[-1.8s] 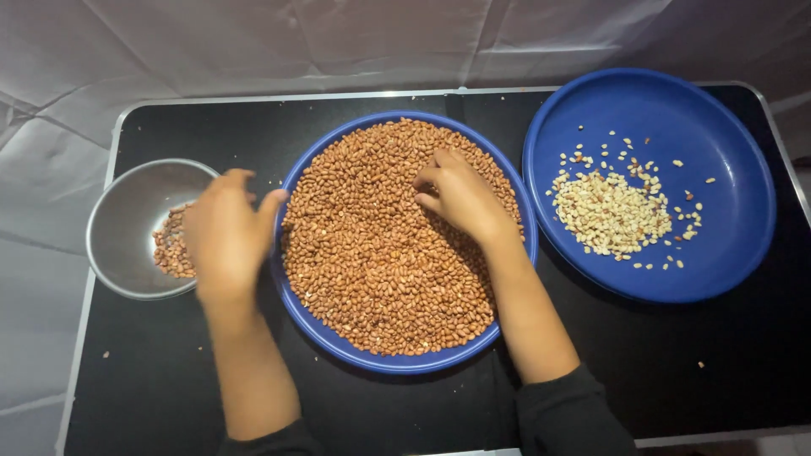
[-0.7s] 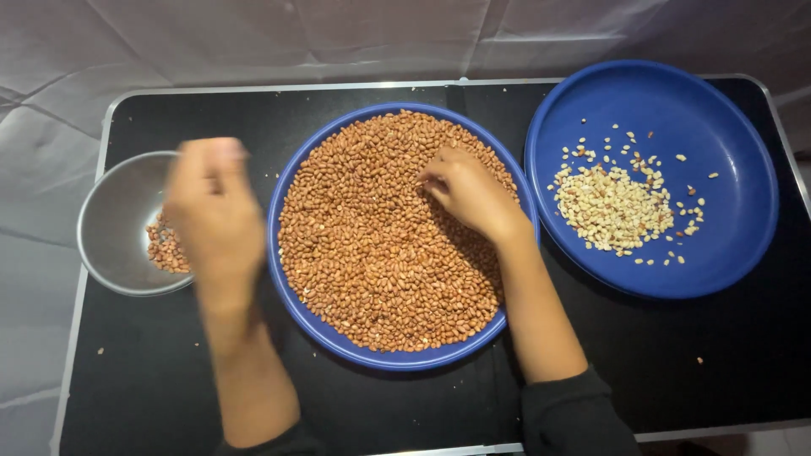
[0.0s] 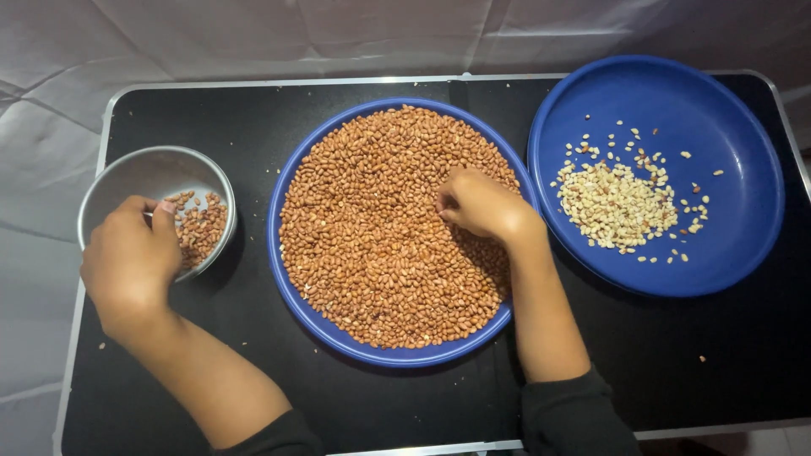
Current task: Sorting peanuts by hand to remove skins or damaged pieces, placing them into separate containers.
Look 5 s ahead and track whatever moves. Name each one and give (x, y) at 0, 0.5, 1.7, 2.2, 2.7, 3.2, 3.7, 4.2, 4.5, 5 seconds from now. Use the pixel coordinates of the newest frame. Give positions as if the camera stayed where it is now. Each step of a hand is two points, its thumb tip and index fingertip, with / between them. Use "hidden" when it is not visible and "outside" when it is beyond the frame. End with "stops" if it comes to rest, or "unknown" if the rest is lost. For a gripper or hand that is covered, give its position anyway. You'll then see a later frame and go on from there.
left hand: (160, 207)/(160, 218) (175, 221)/(177, 219) (157, 186)/(163, 188) (163, 211)/(159, 210) (188, 205)/(175, 207) (363, 204)/(371, 200) (328, 179)/(337, 179) (158, 230)/(141, 215) (194, 214)/(174, 197) (319, 184)/(319, 168)
right hand: (448, 215)/(451, 220) (446, 202)/(440, 194) (448, 188)/(444, 184) (456, 201)/(450, 195) (448, 201)/(442, 198) (411, 206)/(402, 189) (388, 198)/(383, 182) (385, 211)/(379, 192) (386, 205)/(387, 197) (393, 181)/(387, 168)

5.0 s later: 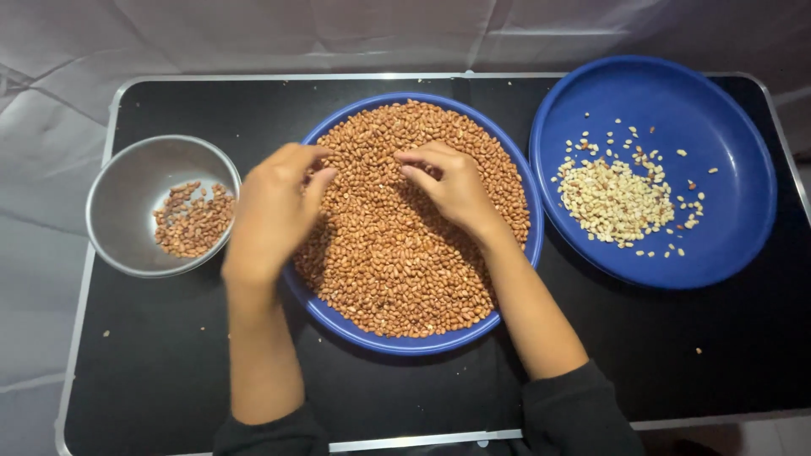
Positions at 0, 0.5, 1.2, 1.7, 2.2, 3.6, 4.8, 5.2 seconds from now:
pale peanut: hidden hidden hidden hidden hidden hidden (537, 144) (651, 152)
left hand: (331, 172)/(331, 156) (387, 184)/(391, 171) (388, 202)/(380, 197) (392, 196)/(381, 198) (269, 152)/(263, 160) (171, 214)/(175, 231) (182, 216)/(181, 234) (181, 219)/(179, 228)
right hand: (400, 172)/(396, 160) (406, 166)/(392, 154) (421, 159)/(415, 151) (421, 165)/(413, 156) (420, 166)/(412, 157) (380, 189)/(377, 183) (542, 150)/(538, 141) (660, 159)/(652, 155)

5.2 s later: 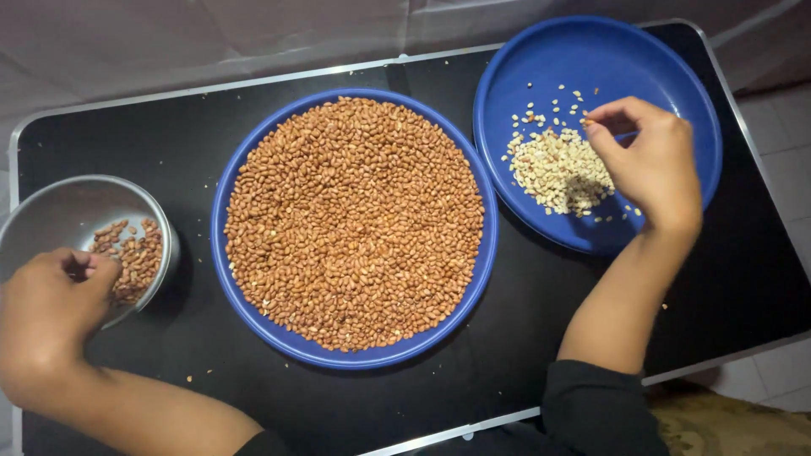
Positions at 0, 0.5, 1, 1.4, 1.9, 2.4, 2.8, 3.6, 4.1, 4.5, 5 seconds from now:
left hand: (100, 266)/(103, 275) (111, 254)/(97, 257) (132, 212)/(125, 210) (203, 196)/(199, 197) (238, 202)/(229, 198) (252, 201)/(241, 199) (258, 202)/(247, 200) (368, 214)/(368, 206) (149, 187)/(156, 190) (100, 256)/(101, 267) (197, 229)/(175, 213)
right hand: (594, 126)/(586, 123) (603, 129)/(611, 116) (420, 176)/(414, 168) (407, 174)/(403, 160) (416, 170)/(422, 164) (406, 174)/(410, 163) (406, 172)/(407, 166) (374, 206)/(371, 191) (376, 193)/(369, 178) (372, 195)/(374, 191) (370, 204)/(368, 196)

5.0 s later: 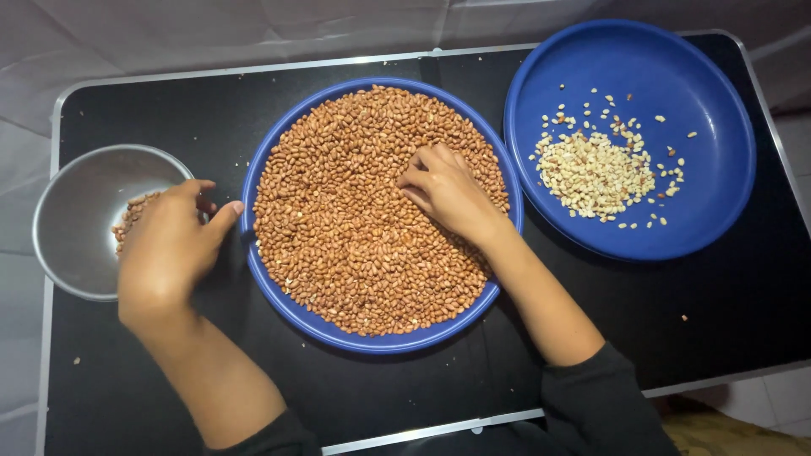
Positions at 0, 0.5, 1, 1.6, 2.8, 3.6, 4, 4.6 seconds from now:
left hand: (236, 206)/(214, 189) (260, 196)/(245, 185) (403, 215)/(412, 189) (159, 211)/(140, 196) (106, 218)/(104, 226) (269, 181)/(251, 157) (350, 138)/(334, 99) (352, 125)/(365, 122)
right hand: (401, 195)/(400, 187) (399, 189)/(403, 187) (414, 207)/(406, 194) (395, 213)/(390, 202) (450, 188)/(452, 160) (362, 97)/(359, 94) (361, 104)/(359, 106) (360, 123)/(356, 135)

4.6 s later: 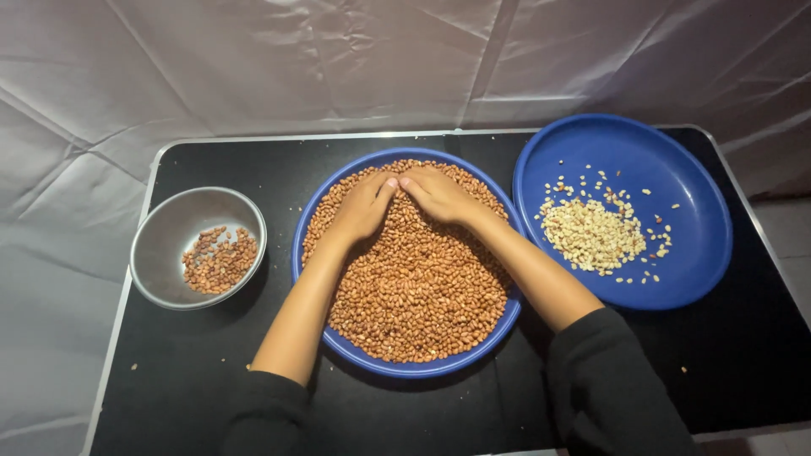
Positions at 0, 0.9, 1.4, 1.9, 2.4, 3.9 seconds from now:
left hand: (393, 180)/(402, 179) (389, 272)/(405, 251) (378, 286)/(354, 240) (364, 215)/(358, 204) (370, 186)/(380, 191) (348, 200)/(363, 202)
right hand: (399, 179)/(394, 189) (420, 300)/(404, 267) (475, 269)/(458, 239) (443, 214)/(438, 197) (416, 192)/(403, 188) (380, 230)/(378, 220)

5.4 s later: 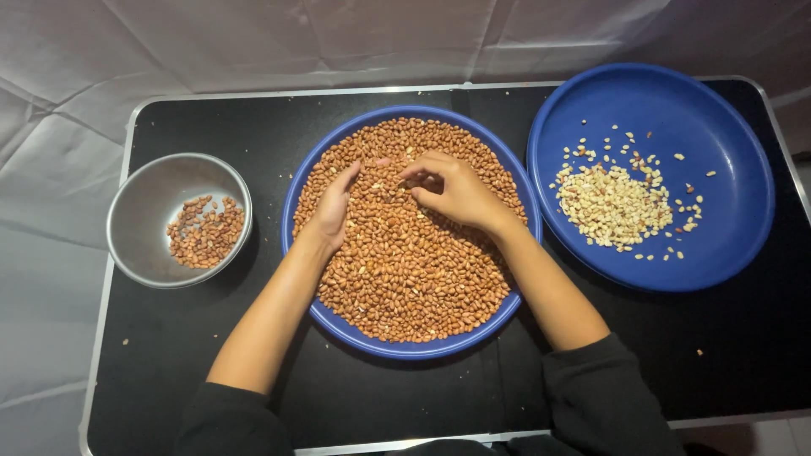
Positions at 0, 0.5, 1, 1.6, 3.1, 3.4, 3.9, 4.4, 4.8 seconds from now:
left hand: (360, 164)/(377, 162) (349, 168)/(361, 166) (370, 160)/(378, 157) (363, 163)/(368, 162) (409, 173)/(417, 169) (407, 178)/(409, 173) (202, 230)/(172, 224) (386, 196)/(386, 186) (366, 188)/(359, 188)
right hand: (413, 194)/(402, 177) (394, 206)/(389, 199) (390, 203)/(393, 196) (403, 190)/(399, 184) (415, 171)/(410, 165) (408, 180)/(407, 174) (418, 173)/(419, 173) stops

